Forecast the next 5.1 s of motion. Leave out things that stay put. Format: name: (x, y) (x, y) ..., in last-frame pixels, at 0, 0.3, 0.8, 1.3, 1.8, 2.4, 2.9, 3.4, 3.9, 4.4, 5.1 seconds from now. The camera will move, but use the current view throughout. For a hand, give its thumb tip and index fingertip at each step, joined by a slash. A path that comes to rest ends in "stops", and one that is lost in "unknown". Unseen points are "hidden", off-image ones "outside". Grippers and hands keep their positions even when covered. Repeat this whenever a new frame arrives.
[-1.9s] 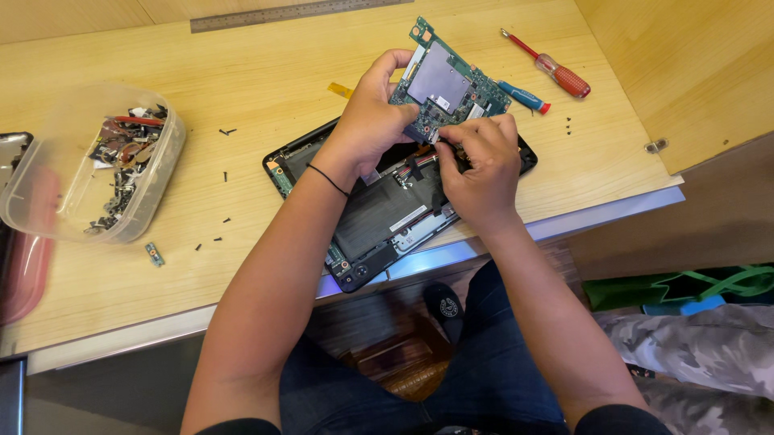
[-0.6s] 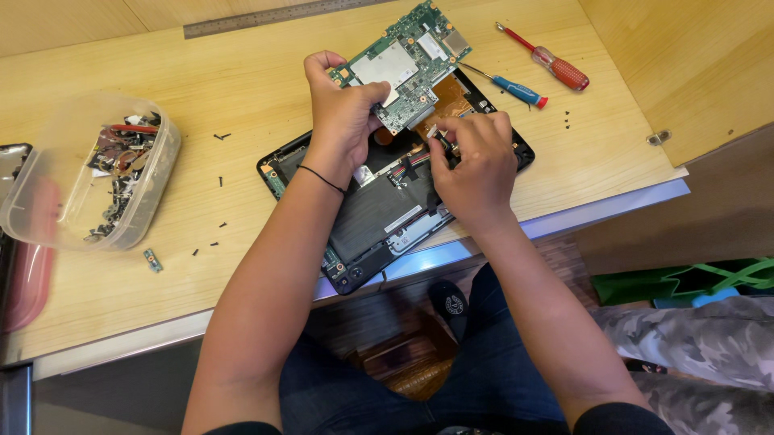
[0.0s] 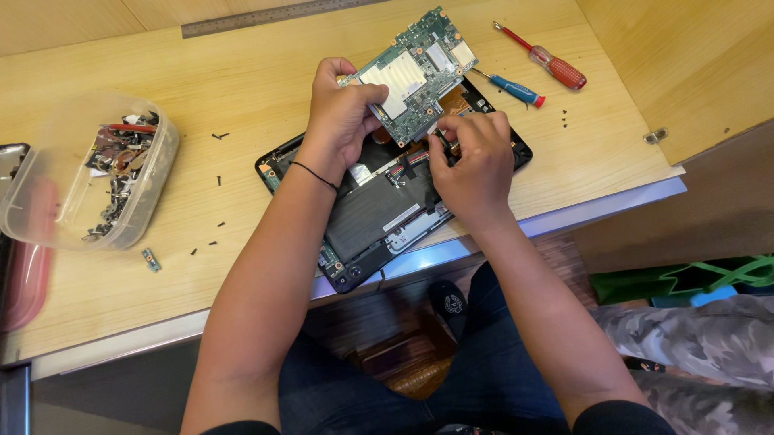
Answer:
green motherboard: (409, 76) (408, 74) (411, 72) (394, 80) (379, 84) (382, 122) (402, 80) (361, 64) (406, 92) (412, 100) (401, 96)
copper foil cable with connector: (445, 140) (446, 139) (446, 138) (443, 135) (439, 135) hidden hidden (429, 133) stops
left hand: (383, 94)/(353, 73) (382, 93)/(351, 74) (385, 90)/(354, 68) (367, 90)/(368, 51) (344, 64)/(319, 30) (366, 82)/(359, 49) (392, 76)/(373, 40) (347, 68)/(342, 34) (374, 83)/(384, 54) (384, 93)/(398, 66) (368, 86)/(385, 47)
right hand: (436, 133)/(439, 126) (438, 134)/(440, 129) (438, 135)/(441, 130) (436, 136)/(441, 127) (435, 135)/(437, 129) (441, 147)/(431, 128) (445, 129)/(448, 100) (429, 138)/(431, 120) (430, 130)/(436, 119) (430, 134)/(430, 130) (434, 132)/(432, 128)

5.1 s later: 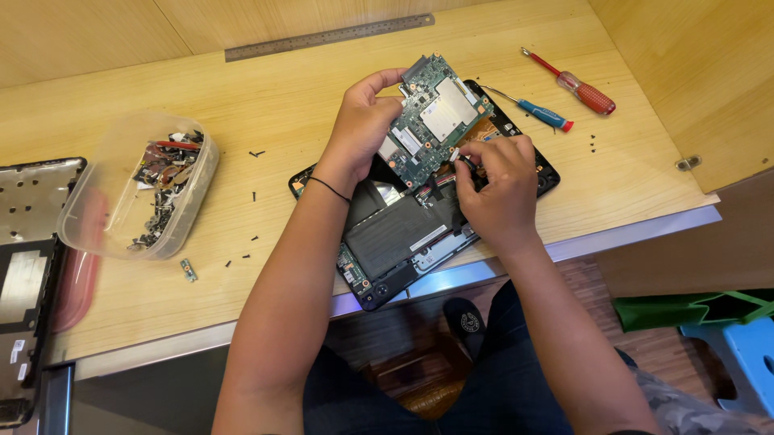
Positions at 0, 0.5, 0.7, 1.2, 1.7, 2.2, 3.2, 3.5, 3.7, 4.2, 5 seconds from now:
green motherboard: (429, 121) (419, 113) (410, 105) (405, 130) (410, 155) (406, 156) (409, 160) (408, 160) (410, 160) (411, 139) (385, 95)
copper foil cable with connector: (467, 163) (469, 160) (480, 164) (487, 200) stops
left hand: (398, 111)/(416, 75) (389, 104)/(400, 69) (376, 93)/(386, 61) (375, 119)/(385, 80) (384, 157)/(400, 118) (366, 201)/(366, 143) (387, 204)/(388, 146) (386, 214)/(389, 144) (386, 210)/(391, 140) (380, 150)/(365, 95) (331, 98)/(310, 69)
right hand: (462, 157)/(460, 154) (464, 160)/(462, 153) (475, 157)/(467, 155) (524, 153)/(528, 134) (527, 159)/(521, 152) (457, 145)/(451, 128) (458, 163)/(450, 133) (464, 176)/(453, 130) (464, 179)/(454, 129) (451, 147)/(451, 90) (452, 113)/(431, 79)

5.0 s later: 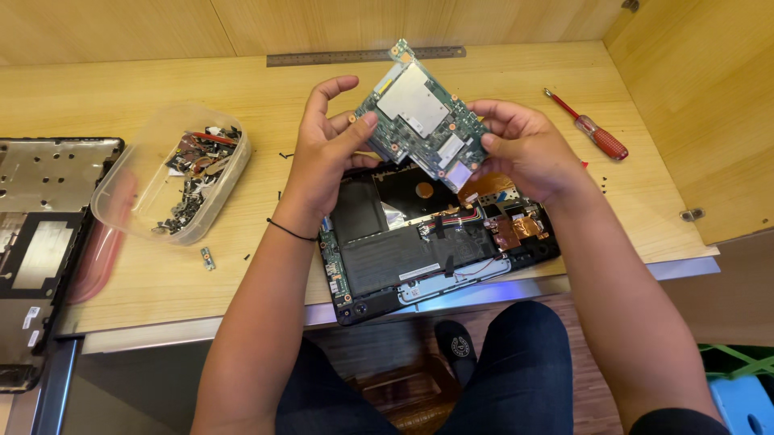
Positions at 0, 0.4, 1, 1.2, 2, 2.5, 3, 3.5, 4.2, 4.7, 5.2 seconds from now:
green motherboard: (421, 118) (435, 171) (428, 169) (438, 164) (438, 181) (473, 107) (406, 105) (420, 126) (399, 182) (440, 173) (512, 160)
left hand: (375, 115)/(355, 86) (380, 145)/(377, 116) (371, 157)/(377, 137) (378, 160)/(386, 140) (359, 169)/(371, 160) (402, 156)/(399, 115) (362, 114)/(358, 102) (407, 159)/(383, 98) (384, 132)/(381, 123) (390, 130)/(386, 102) (458, 229)/(474, 200)
right hand: (480, 142)/(464, 109) (478, 137)/(450, 120) (474, 131)/(463, 118) (484, 117)/(477, 108) (481, 140)/(479, 135) (528, 110)/(527, 108) (489, 143)/(489, 129) (444, 180)/(461, 87) (472, 139)/(460, 127) (501, 144)/(491, 136) (573, 165)/(567, 155)

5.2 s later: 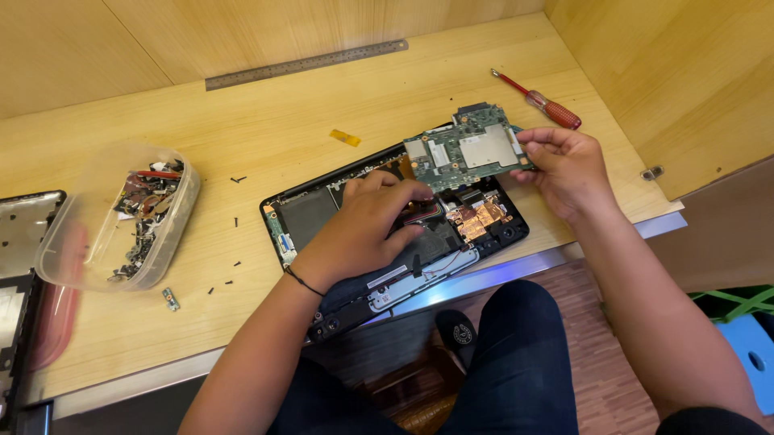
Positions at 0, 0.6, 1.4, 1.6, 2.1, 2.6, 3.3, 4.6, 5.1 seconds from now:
green motherboard: (468, 150) (465, 170) (435, 177) (435, 176) (446, 173) (397, 157) (392, 184) (406, 200) (404, 185)
left hand: (416, 231)/(428, 199) (414, 249)/(425, 231) (400, 233)/(401, 184) (397, 230)/(398, 176) (397, 200)/(404, 168) (340, 165)/(340, 140) (361, 216)/(361, 172) (378, 251)/(368, 188) (383, 236)/(368, 183)
right hand: (527, 146)/(520, 137) (518, 164)/(509, 155) (493, 188)/(481, 153) (493, 183)/(482, 153) (502, 185)/(498, 150) (448, 164)/(448, 130) (444, 200)/(432, 165) (452, 185)/(439, 162) (450, 174)/(442, 144)

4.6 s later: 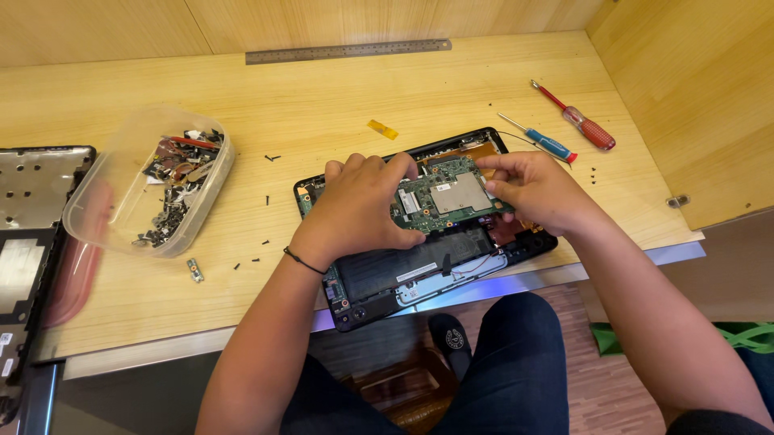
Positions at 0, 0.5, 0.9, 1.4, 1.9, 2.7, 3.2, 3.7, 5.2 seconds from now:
green motherboard: (444, 197) (441, 181) (443, 187) (447, 183) (447, 183) (449, 176) (454, 192) (470, 213) (400, 140)
copper foil cable with connector: (504, 227) (504, 227) (500, 186) (498, 228) (503, 232) (492, 227) (504, 233) (540, 226) (469, 205)
left hand: (414, 244)/(411, 180) (418, 230)/(410, 175) (419, 233)/(412, 183) (422, 224)/(407, 180) (424, 224)/(408, 184) (428, 217)/(405, 183) (414, 234)/(402, 187) (418, 240)/(433, 194) (350, 113)/(348, 98)
right hand: (488, 187)/(477, 162) (485, 177)/(480, 145) (493, 199)/(487, 171) (486, 224)/(486, 217) (467, 235)/(477, 226) (468, 225)/(481, 212) (521, 227)/(510, 234) (534, 254)/(556, 208) (462, 204)/(464, 194)

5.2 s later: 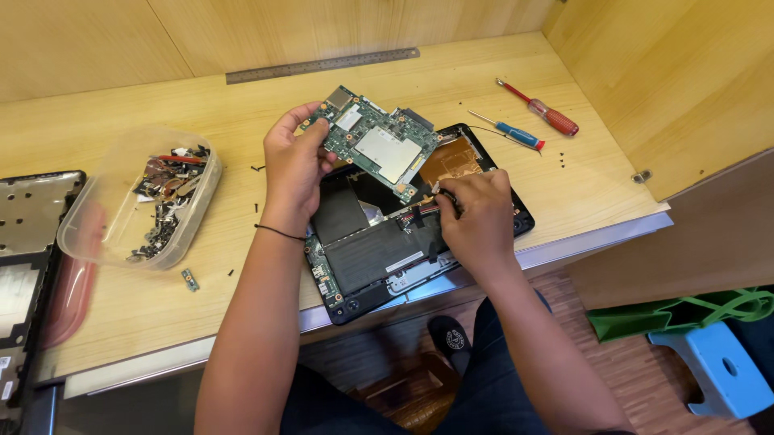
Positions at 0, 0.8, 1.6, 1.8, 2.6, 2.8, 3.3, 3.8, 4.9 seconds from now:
green motherboard: (375, 141) (390, 155) (395, 163) (396, 162) (392, 156) (392, 155) (392, 154) (397, 155) (399, 152)
left hand: (325, 120)/(322, 106) (344, 136)/(344, 110) (352, 145)/(352, 120) (352, 145)/(352, 120) (353, 139)/(353, 110) (355, 138)/(353, 108) (357, 137)/(358, 107) (362, 139)/(362, 110) (369, 139)/(369, 104)

